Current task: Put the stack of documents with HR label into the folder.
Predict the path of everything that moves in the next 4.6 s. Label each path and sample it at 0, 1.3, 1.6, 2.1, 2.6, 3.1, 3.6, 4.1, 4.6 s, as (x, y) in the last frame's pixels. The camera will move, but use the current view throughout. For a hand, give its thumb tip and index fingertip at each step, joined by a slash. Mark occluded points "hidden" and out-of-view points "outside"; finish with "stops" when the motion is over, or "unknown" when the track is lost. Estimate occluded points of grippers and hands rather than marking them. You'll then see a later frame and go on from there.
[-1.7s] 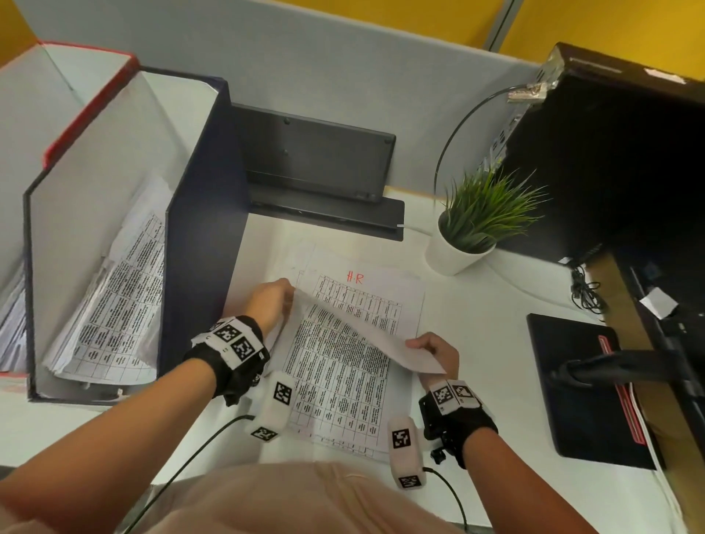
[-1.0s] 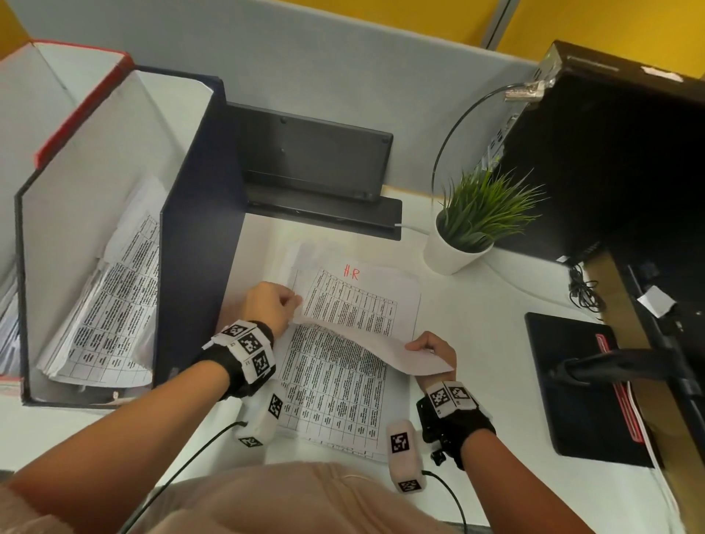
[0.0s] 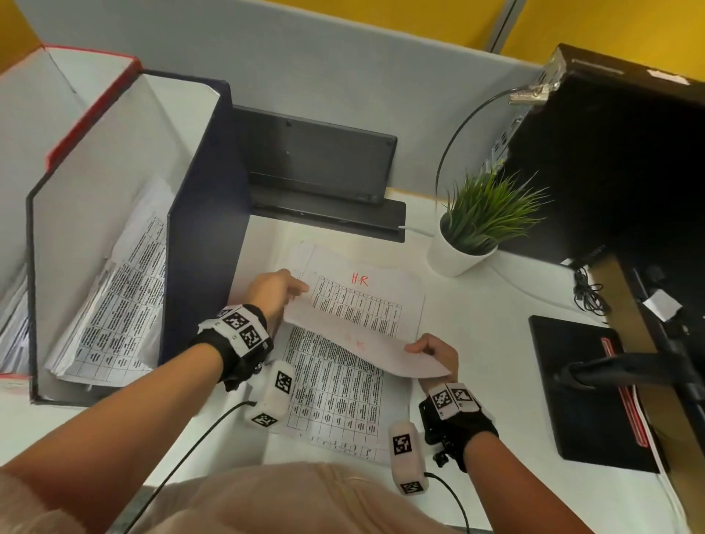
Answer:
stack of printed sheets labelled HR: (342, 369) (343, 366) (343, 370) (345, 369) (347, 364) (347, 370) (349, 367) (354, 346) (380, 280)
left hand: (293, 284)/(305, 293) (290, 306)/(300, 307) (298, 282)/(306, 294) (310, 300)/(299, 312) (303, 299)/(310, 304) (305, 292)/(304, 289) (305, 300)/(315, 294) (305, 280)/(323, 279) (330, 263)/(332, 239)
right hand: (414, 352)/(421, 355) (395, 346)/(409, 339) (415, 354)/(424, 356) (417, 350)/(422, 350) (405, 344)/(429, 339) (422, 355)/(431, 360) (427, 353)/(427, 352) (412, 312)/(413, 317) (445, 262)/(448, 255)

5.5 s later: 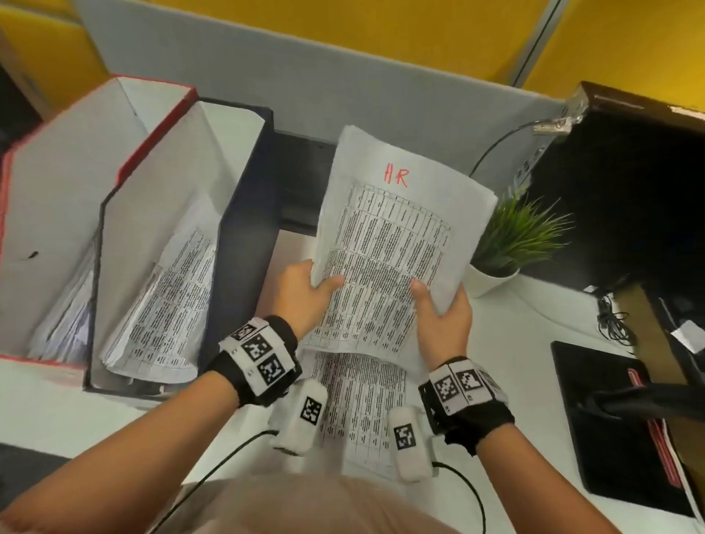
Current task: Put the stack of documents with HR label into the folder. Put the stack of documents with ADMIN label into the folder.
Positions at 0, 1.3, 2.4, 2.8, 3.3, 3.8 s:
stack of printed sheets labelled HR: (386, 259) (86, 256) (69, 297) stops
stack of printed sheets labelled ADMIN: hidden (355, 368) (355, 368) (355, 368) (360, 377) (361, 384)
left hand: (341, 274)/(334, 278) (78, 278)/(73, 249) (311, 321)/(305, 315) (324, 314)/(314, 324) (315, 311)/(327, 314) (332, 315)/(314, 319)
right hand: (416, 281)/(430, 266) (388, 382)/(420, 340) (388, 376)/(415, 340) (389, 374)/(415, 339) (402, 354)/(437, 329) (418, 373)/(419, 366)

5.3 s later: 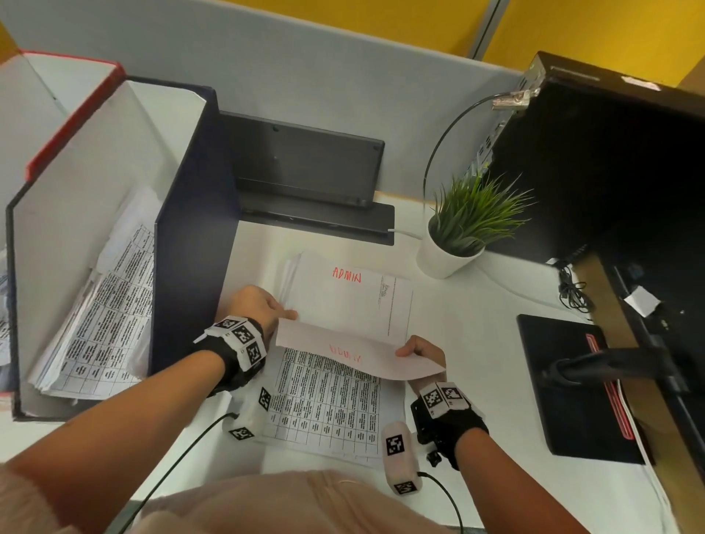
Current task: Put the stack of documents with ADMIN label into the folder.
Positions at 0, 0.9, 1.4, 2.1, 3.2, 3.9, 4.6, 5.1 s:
stack of printed sheets labelled ADMIN: (333, 377) (333, 376) (336, 370) (335, 376) (339, 373) (345, 369) (372, 274) (366, 275)
left hand: (301, 315)/(283, 319) (286, 288)/(287, 282) (290, 294)/(302, 303) (293, 290)/(289, 313) (302, 312)/(289, 315) (287, 317)/(297, 319) (326, 273)/(325, 253) (320, 273)/(322, 259)
right hand: (400, 357)/(405, 356) (405, 355)/(410, 355) (391, 346)/(398, 342) (402, 354)/(407, 350) (405, 357)/(404, 354) (419, 344)/(418, 327) (425, 269)/(438, 253) (406, 286)/(424, 266)

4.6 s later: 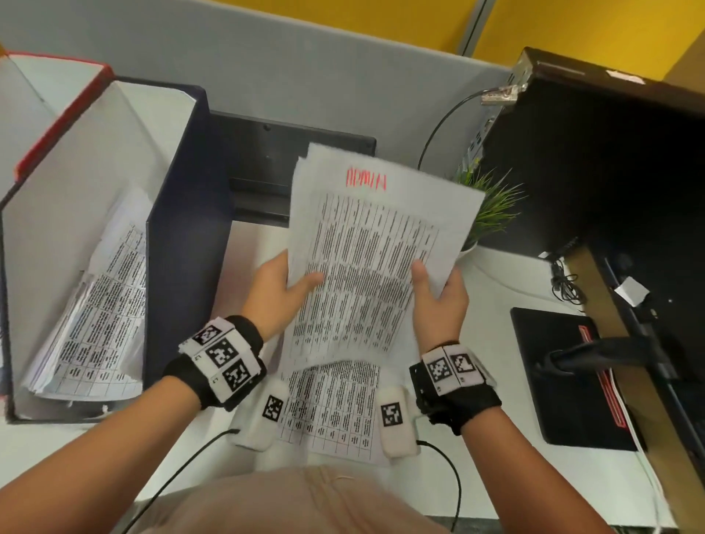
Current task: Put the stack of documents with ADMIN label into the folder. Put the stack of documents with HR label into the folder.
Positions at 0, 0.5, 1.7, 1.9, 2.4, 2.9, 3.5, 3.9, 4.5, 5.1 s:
stack of printed sheets labelled ADMIN: (366, 270) (359, 270) (92, 206) (101, 236) (128, 295) (105, 307) stops
stack of printed sheets labelled HR: (336, 402) (336, 402) (336, 402) (336, 402) (336, 402) (336, 402) (336, 402) (325, 361) (333, 364) (329, 369)
left hand: (320, 270)/(319, 251) (314, 270)/(315, 256) (48, 223)/(16, 198) (93, 252)/(60, 219) (102, 254)/(93, 238) (291, 222)/(291, 227) (288, 315)/(273, 319) (279, 292)/(293, 289) (292, 298)/(283, 305) (282, 293)/(288, 285)
right hand: (419, 263)/(430, 248) (400, 281)/(417, 261) (377, 350)/(410, 320) (374, 358)/(411, 323) (375, 357)/(413, 321) (368, 358)/(408, 321) (367, 353)/(398, 315) (371, 348)/(408, 297) (388, 346)/(395, 342) (399, 347)/(402, 342)

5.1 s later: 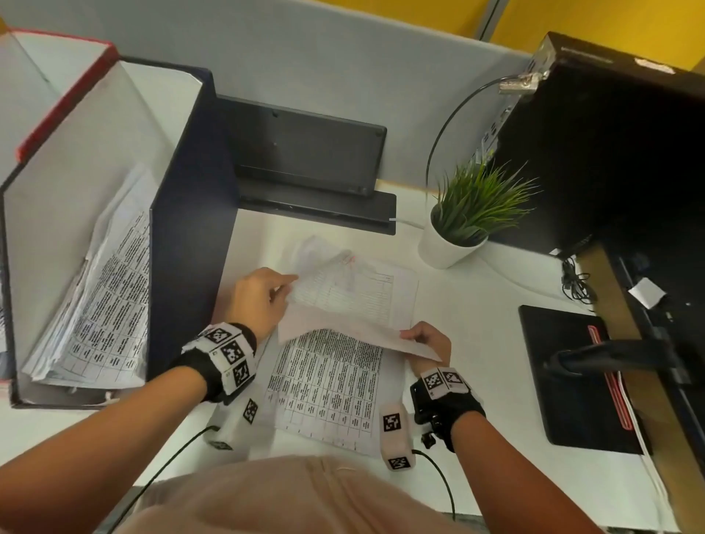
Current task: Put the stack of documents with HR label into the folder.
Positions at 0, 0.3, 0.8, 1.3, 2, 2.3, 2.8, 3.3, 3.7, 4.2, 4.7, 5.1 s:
left hand: (287, 284)/(293, 276) (284, 289)/(296, 293) (302, 306)/(284, 310) (277, 282)/(280, 288) (276, 284)/(289, 281) (298, 302)/(284, 307) (281, 284)/(292, 285) (280, 279)/(291, 288) (288, 301)/(289, 305) (286, 304)/(280, 318) (288, 295)/(293, 302) (279, 285)/(291, 301)
right hand: (404, 342)/(407, 337) (392, 328)/(410, 317) (404, 342)/(414, 348) (404, 345)/(399, 340) (411, 351)/(418, 351) (409, 350)/(416, 350) (414, 347)/(410, 346) (390, 339)/(407, 343) (402, 348)/(406, 340) (405, 346)/(415, 345) (394, 335)/(416, 329) (405, 343)/(408, 340)

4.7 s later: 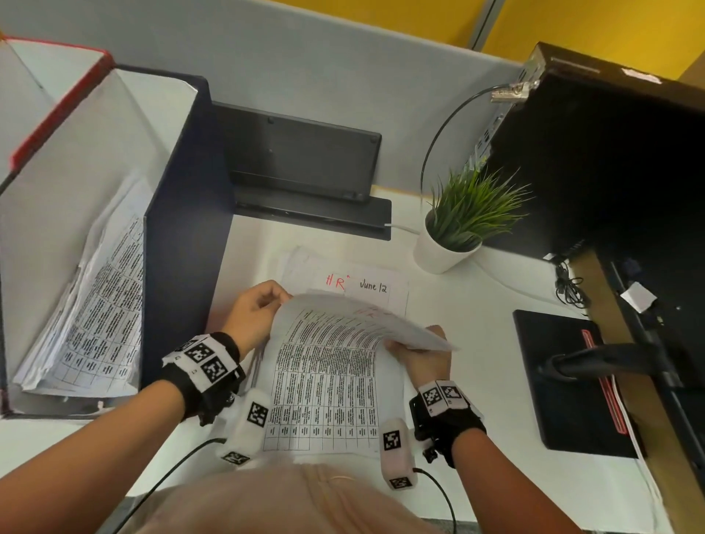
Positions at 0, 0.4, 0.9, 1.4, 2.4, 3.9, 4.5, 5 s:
stack of printed sheets labelled HR: (333, 366) (332, 371) (333, 372) (334, 371) (350, 323) (170, 151) outside (10, 251)
left hand: (283, 301)/(288, 308) (275, 291)/(287, 307) (299, 312)/(275, 316) (274, 311)/(282, 317) (310, 295)/(306, 286) (90, 169)/(72, 156) outside outside
right hand: (389, 340)/(411, 334) (400, 348)/(403, 345) (399, 351)/(409, 353) (396, 347)/(401, 344) (414, 292)/(415, 284) (370, 307)/(389, 286) (365, 356)/(400, 325) (378, 366)/(403, 326)

